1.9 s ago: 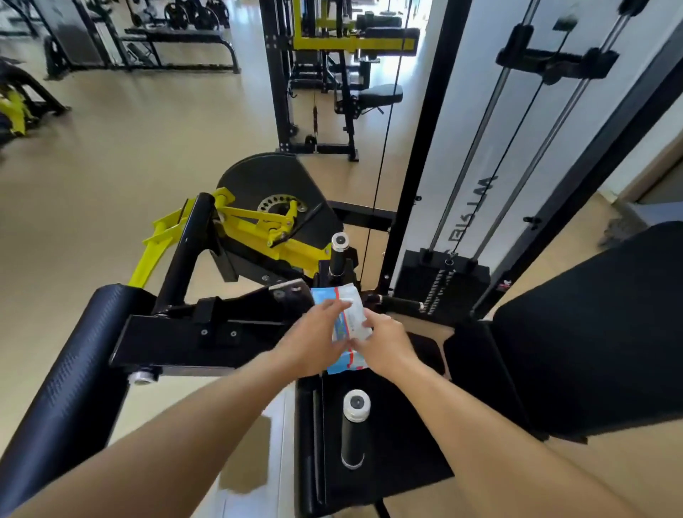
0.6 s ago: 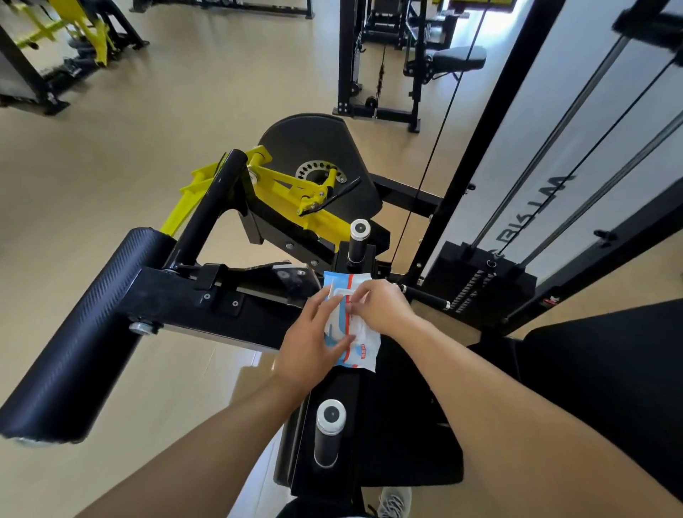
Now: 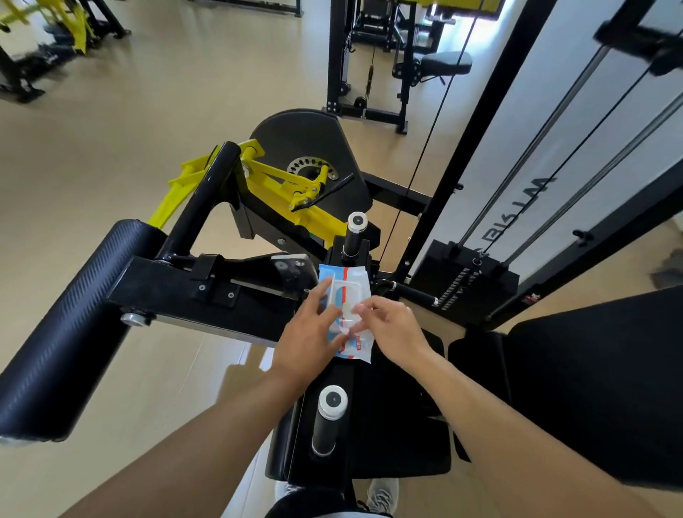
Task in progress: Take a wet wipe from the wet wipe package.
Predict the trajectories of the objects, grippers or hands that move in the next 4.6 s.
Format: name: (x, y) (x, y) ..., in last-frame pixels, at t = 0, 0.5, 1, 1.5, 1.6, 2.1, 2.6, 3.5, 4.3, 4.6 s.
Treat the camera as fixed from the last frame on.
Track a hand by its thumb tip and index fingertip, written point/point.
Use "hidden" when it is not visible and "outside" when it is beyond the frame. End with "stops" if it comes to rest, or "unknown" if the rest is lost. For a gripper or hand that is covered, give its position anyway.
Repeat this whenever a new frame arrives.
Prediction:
left hand: (350, 333)/(338, 319) (351, 333)/(340, 311) (352, 331)/(341, 300) (352, 333)/(340, 300) (352, 333)/(340, 298) (351, 335)/(337, 288) (353, 334)/(332, 285) (355, 331)/(347, 291) (353, 331)/(344, 301) (355, 330)/(348, 293)
right hand: (356, 308)/(351, 312) (344, 309)/(344, 308) (354, 311)/(350, 311) (347, 309)/(346, 305) (348, 307)/(345, 305) (343, 301)/(343, 299) (349, 304)/(349, 305) (355, 292)/(353, 296) (355, 295)/(353, 291) (351, 298)/(350, 294)

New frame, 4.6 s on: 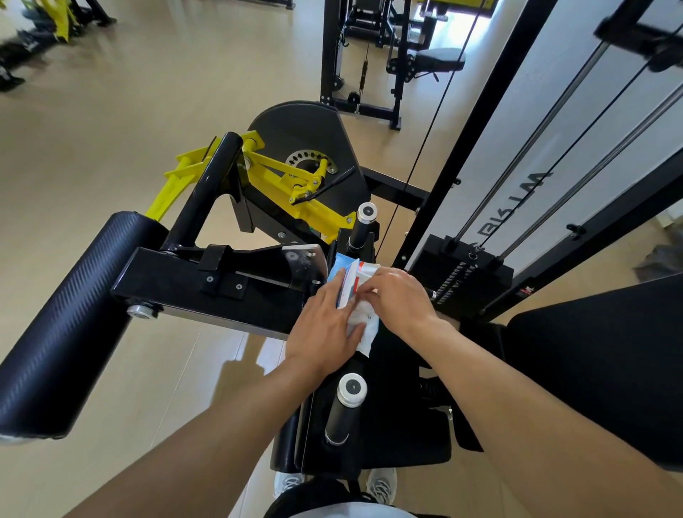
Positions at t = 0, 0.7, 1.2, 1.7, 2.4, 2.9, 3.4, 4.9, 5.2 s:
white wet wipe: hidden hidden hidden (373, 286) (413, 279) (456, 233) hidden (481, 367) (636, 505)
left hand: (365, 321)/(356, 285) (364, 320)/(350, 279) (362, 322)/(352, 282) (364, 322)/(354, 293) (362, 322)/(351, 296) (363, 322)/(349, 297) (363, 324)/(348, 285) (508, 337)/(495, 303) (647, 479)/(639, 499)
right hand: (360, 289)/(358, 285) (374, 280)/(370, 283) (369, 280)/(367, 282) (382, 273)/(382, 270) (482, 216)/(480, 214) (433, 224)/(438, 222) (354, 289)/(356, 288) (504, 341)/(491, 321) (657, 452)/(625, 434)

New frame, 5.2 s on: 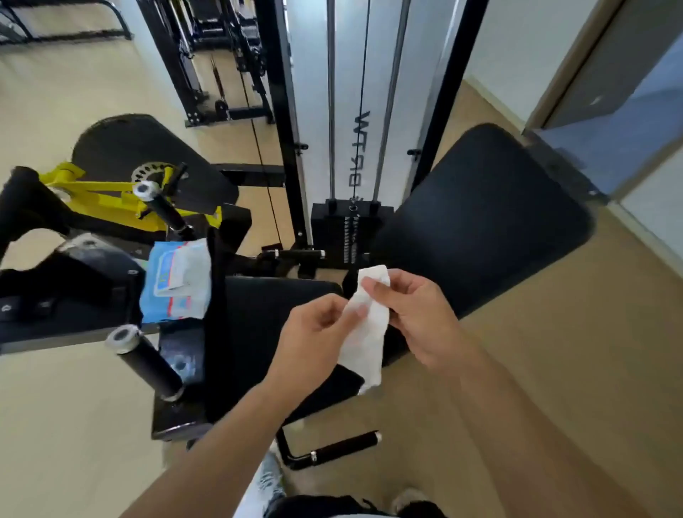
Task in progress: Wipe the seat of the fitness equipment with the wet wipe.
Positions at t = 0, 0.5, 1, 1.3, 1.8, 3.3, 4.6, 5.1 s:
white wet wipe: (366, 326) (454, 325) (422, 267) (400, 238) (385, 220) (427, 226) (471, 160) (479, 160)
left hand: (363, 303)/(366, 320) (435, 305)/(451, 315) (382, 246)/(401, 254) (382, 217)/(383, 222) (357, 215)/(366, 215) (414, 221)/(416, 215) (451, 214)/(445, 201) (450, 219)/(441, 201)
right hand: (366, 280)/(359, 280) (454, 309)/(445, 298) (438, 243)/(425, 244) (423, 232)/(420, 229) (406, 200)/(402, 207) (419, 201)/(426, 188) (478, 173)/(458, 152) (481, 171)/(465, 147)

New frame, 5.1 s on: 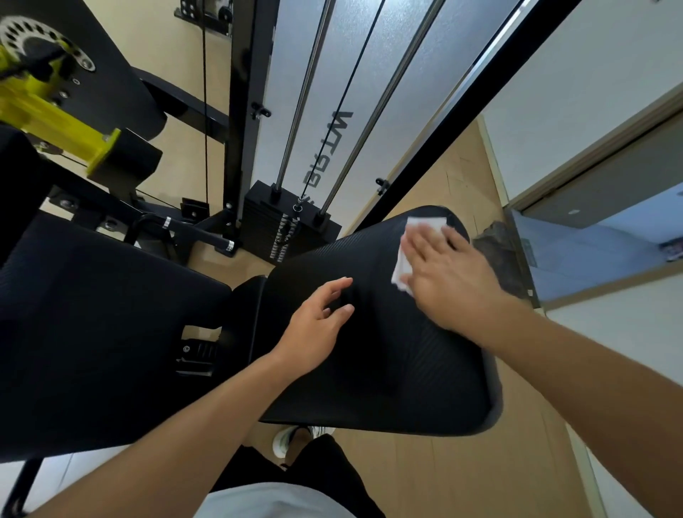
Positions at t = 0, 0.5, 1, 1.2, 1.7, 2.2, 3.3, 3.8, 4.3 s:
white wet wipe: (415, 251) (398, 228) (398, 267) (374, 254) (445, 326) (428, 310) (358, 288) (338, 277) (349, 258)
left hand: (348, 306)/(351, 276) (343, 304)/(345, 275) (347, 326)/(350, 296) (341, 343)/(342, 311) (397, 439)/(396, 402) (395, 461)/(390, 424) (309, 347)/(310, 318) (272, 365)/(273, 338) (275, 383)/(274, 356)
right hand: (411, 266)/(409, 224) (393, 243)/(399, 206) (390, 282)/(390, 240) (367, 268)/(365, 233) (450, 342)/(433, 294) (431, 322)/(414, 283) (356, 295)/(351, 260) (339, 290)/(337, 262) (344, 265)/(340, 236)

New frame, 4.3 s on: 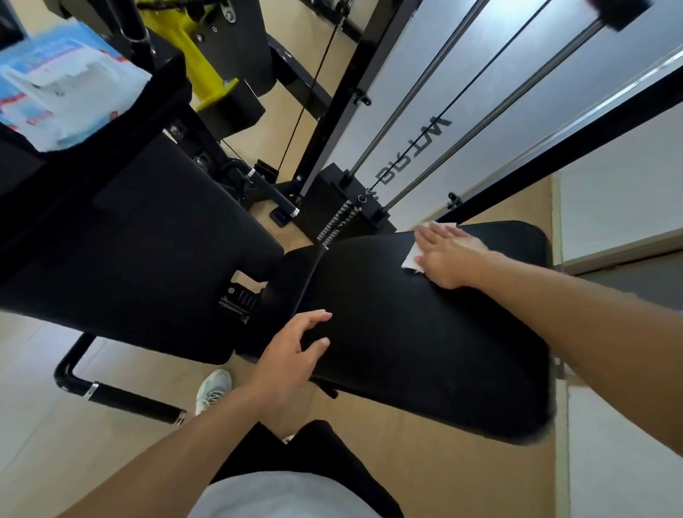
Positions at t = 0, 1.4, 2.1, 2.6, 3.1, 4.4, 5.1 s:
white wet wipe: (422, 249) (523, 243) (417, 279) (369, 271) (340, 270) (303, 362) (344, 285)
left hand: (326, 337)/(333, 312) (491, 359)/(473, 317) (367, 338)/(357, 315) (328, 325)/(324, 306) (312, 326)/(307, 313) (267, 394)/(271, 376) (292, 349)/(296, 334)
right hand: (417, 254)/(418, 227) (534, 251)/(547, 221) (417, 288)/(420, 256) (369, 282)/(373, 248) (339, 279)/(343, 252) (306, 377)/(299, 342) (338, 299)/(343, 268)

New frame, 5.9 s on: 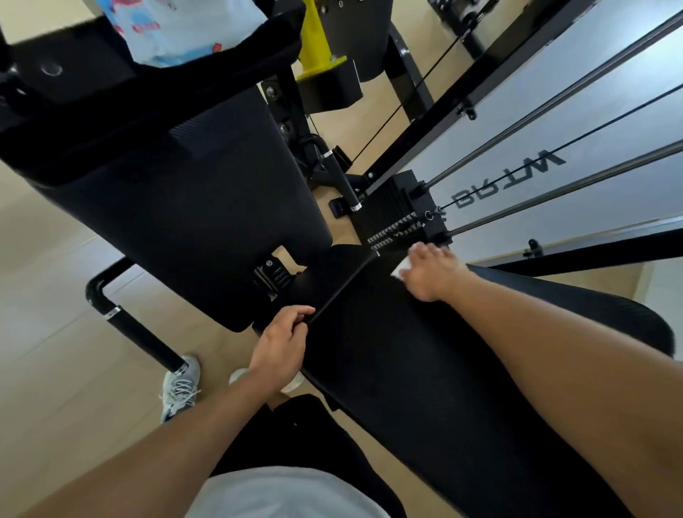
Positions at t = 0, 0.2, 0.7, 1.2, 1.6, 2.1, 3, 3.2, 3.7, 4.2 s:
white wet wipe: (404, 266) (363, 292) (414, 281) (353, 293) (344, 291) (326, 352) (408, 289) (417, 271) (357, 349) (373, 386)
left hand: (300, 320)/(314, 307) (285, 326)/(303, 316) (300, 335)/(314, 325) (300, 318)/(308, 306) (307, 321)/(313, 309) (310, 325)/(321, 319) (332, 308)/(341, 303) (340, 309)/(349, 301) (346, 314)/(357, 307) (359, 354)/(373, 339)
right hand: (404, 272)/(416, 247) (356, 306)/(367, 276) (402, 295)/(425, 266) (347, 306)/(357, 278) (340, 307)/(346, 282) (310, 376)/(321, 336) (401, 300)/(408, 271) (410, 277)/(418, 252) (354, 372)/(348, 333) (357, 410)/(362, 363)

